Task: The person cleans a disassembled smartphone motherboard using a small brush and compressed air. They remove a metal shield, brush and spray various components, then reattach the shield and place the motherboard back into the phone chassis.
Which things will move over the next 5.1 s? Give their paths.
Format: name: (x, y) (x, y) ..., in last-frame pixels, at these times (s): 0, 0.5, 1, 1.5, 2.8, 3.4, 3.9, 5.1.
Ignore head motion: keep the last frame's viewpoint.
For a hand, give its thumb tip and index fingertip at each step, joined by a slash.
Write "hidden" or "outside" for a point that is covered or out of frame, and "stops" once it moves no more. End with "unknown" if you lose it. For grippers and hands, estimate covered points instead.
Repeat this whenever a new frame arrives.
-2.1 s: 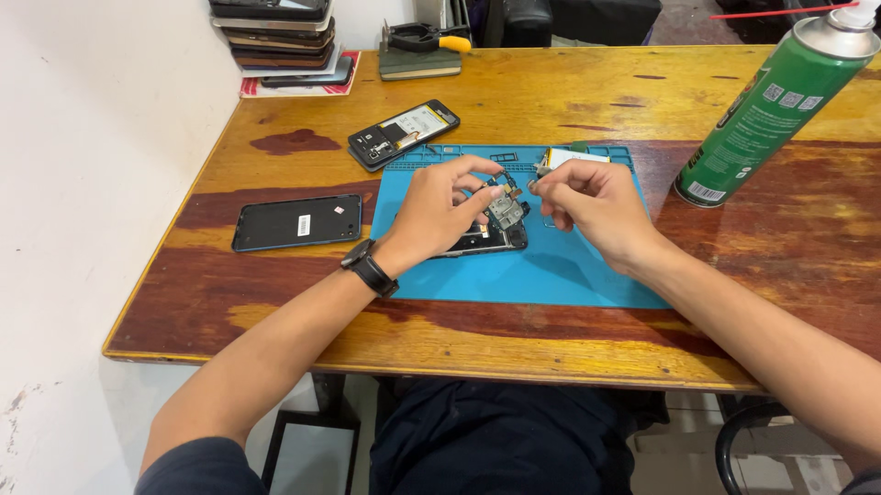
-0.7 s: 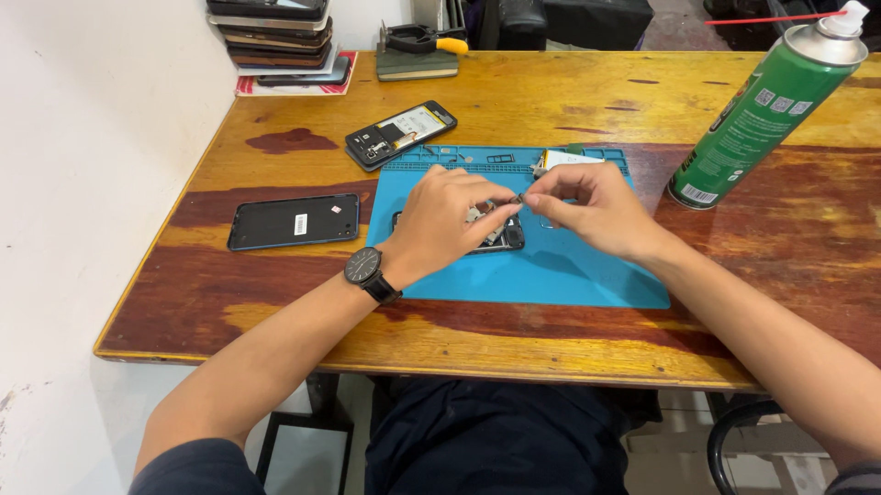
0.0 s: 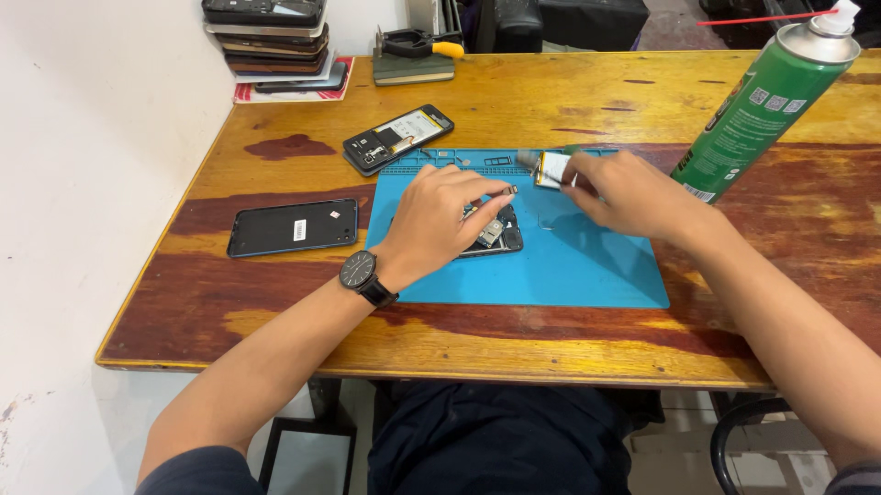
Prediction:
small black brush: (567, 182) (555, 168) (555, 171) (549, 189) (538, 193) (548, 177) (554, 171) (552, 170)
tiny black camera module: (513, 190) (503, 184) (498, 180) (505, 186) (520, 201) (515, 199) (496, 188) (496, 165)
left hand: (505, 204)/(503, 195) (500, 195)/(499, 184) (498, 187)/(498, 183) (500, 198)/(503, 187) (512, 218)/(508, 200) (511, 212)/(506, 194) (498, 201)/(491, 181) (489, 168)/(501, 180)
right hand: (570, 194)/(570, 182) (561, 174)/(567, 162) (557, 180)/(568, 176) (556, 190)/(564, 190) (529, 206)/(521, 207) (536, 194)/(533, 199) (557, 168)/(572, 167) (559, 173)/(578, 167)

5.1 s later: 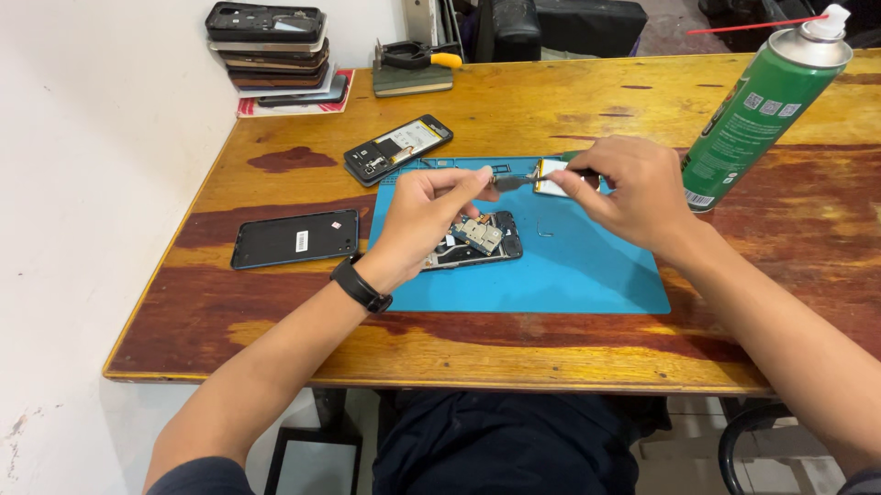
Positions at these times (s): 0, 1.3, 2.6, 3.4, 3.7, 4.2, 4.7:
left hand: (484, 177)/(497, 189) (481, 185)/(494, 183) (489, 196)/(499, 187) (481, 181)/(494, 178) stops

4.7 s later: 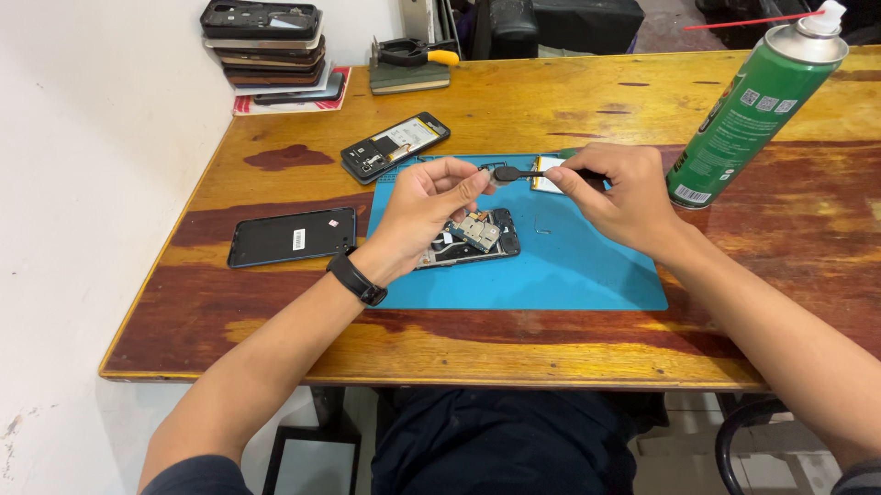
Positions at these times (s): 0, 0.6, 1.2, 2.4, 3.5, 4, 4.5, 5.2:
small black brush: (551, 173) (549, 175) (545, 177) (546, 176) (542, 180) (543, 180) (547, 194) (544, 204)
tiny black camera module: (487, 169) (487, 171) (484, 171) (482, 170) (479, 170) (482, 173) (491, 169) (514, 205)
left hand: (482, 179)/(486, 182) (480, 181)/(493, 179) (478, 181)/(489, 181) (477, 179)/(489, 181) (472, 177)/(485, 179) (476, 180)/(490, 181) (482, 177)/(496, 175) (505, 209)/(513, 213)
right hand: (550, 172)/(562, 174) (546, 176)/(554, 177) (543, 180)/(558, 176) (547, 177)/(565, 176) (540, 182)/(556, 181) (542, 181)/(557, 182) (540, 196)/(562, 194) (515, 223)/(524, 206)

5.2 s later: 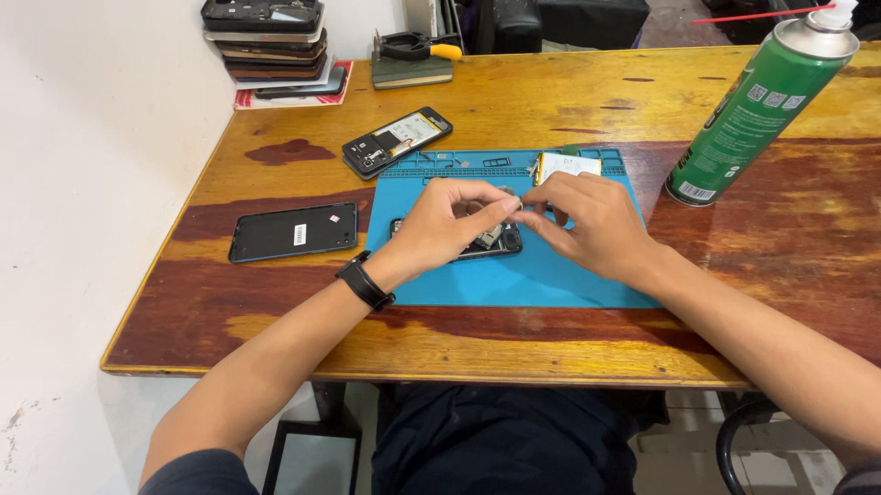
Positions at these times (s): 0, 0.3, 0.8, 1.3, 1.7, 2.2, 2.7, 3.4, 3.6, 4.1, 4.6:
smartphone motherboard: (485, 232) (485, 232) (482, 216) (502, 225) (502, 228) (504, 230) stops
left hand: (510, 207)/(518, 211) (503, 184)/(505, 200) (483, 234)/(466, 194) (500, 219)/(501, 201) (509, 213)/(504, 208) (504, 206)/(502, 206) (505, 205)/(503, 205) (501, 208)/(503, 206) (501, 207)/(504, 204) (500, 216)/(507, 207) (503, 214)/(509, 207)
right hand: (519, 221)/(530, 203) (524, 213)/(531, 203) (524, 226)/(527, 214) (521, 221)/(531, 211) (524, 225)/(530, 214) (518, 222)/(521, 206) (521, 214)/(515, 214) (520, 218)/(516, 219) (520, 218)/(516, 220) (519, 221)/(518, 223) (523, 218)/(522, 215)

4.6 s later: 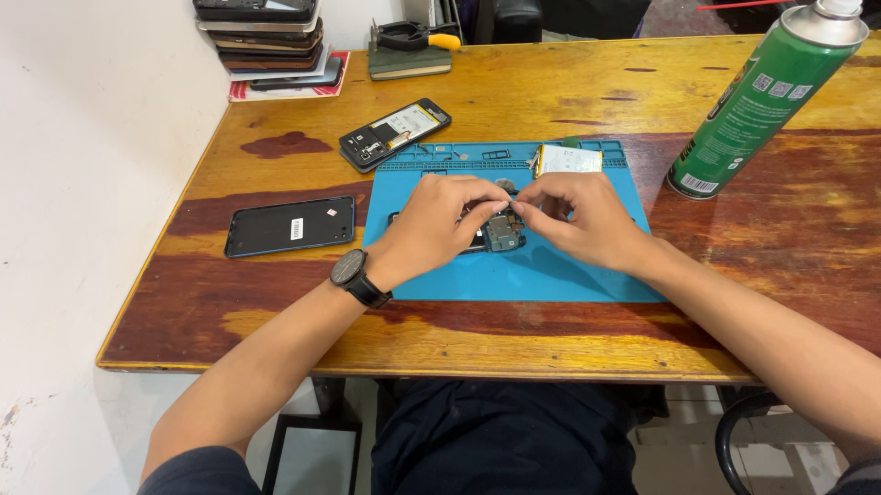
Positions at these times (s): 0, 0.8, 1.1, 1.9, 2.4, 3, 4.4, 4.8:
smartphone motherboard: (501, 230) (504, 234) (504, 232) (490, 219) (497, 231) (524, 208) (531, 197) (535, 199)
left hand: (500, 207)/(506, 200) (503, 206)/(508, 198) (501, 205)/(503, 199) (487, 197)/(486, 195) (494, 202)/(494, 197) (498, 203)/(505, 194) (499, 184)/(504, 185) (499, 186)/(503, 184)
right hand: (520, 211)/(519, 207) (523, 211)/(521, 211) (522, 208)/(519, 205) (508, 271)/(490, 261) (512, 231)/(506, 214) (519, 204)/(521, 188) (516, 206)/(523, 167) (518, 210)/(523, 187)

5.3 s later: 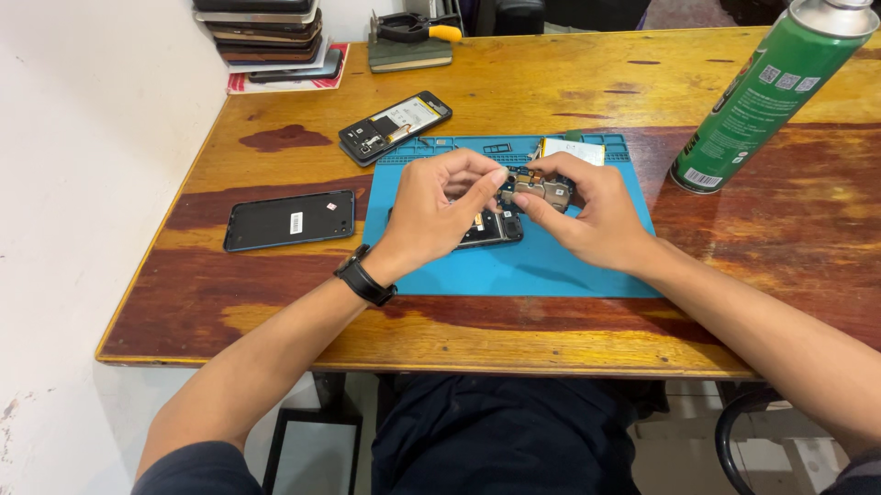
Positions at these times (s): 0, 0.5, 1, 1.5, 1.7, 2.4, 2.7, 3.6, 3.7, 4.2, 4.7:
smartphone motherboard: (537, 191) (535, 188) (524, 189) (514, 194) (512, 195) (509, 191) (510, 197) (513, 200) (509, 202) (490, 207) (486, 213)
left hand: (502, 179)/(504, 178) (493, 173)/(500, 171) (496, 177)/(494, 172) (507, 201)/(494, 188) (505, 201)/(493, 190) (502, 189)/(495, 171) (510, 198)/(497, 174) (518, 206)/(486, 202) (511, 197)/(480, 192) (486, 180)/(480, 177) (485, 183)/(479, 187)
right hand: (522, 203)/(525, 181) (521, 199)/(521, 179) (529, 186)/(535, 170) (526, 195)/(534, 177) (524, 195)/(532, 178) (525, 195)/(528, 170) (524, 200)/(531, 182) (526, 207)/(533, 191) (530, 200)/(531, 185) (545, 218)/(544, 209) (548, 215)/(550, 205)

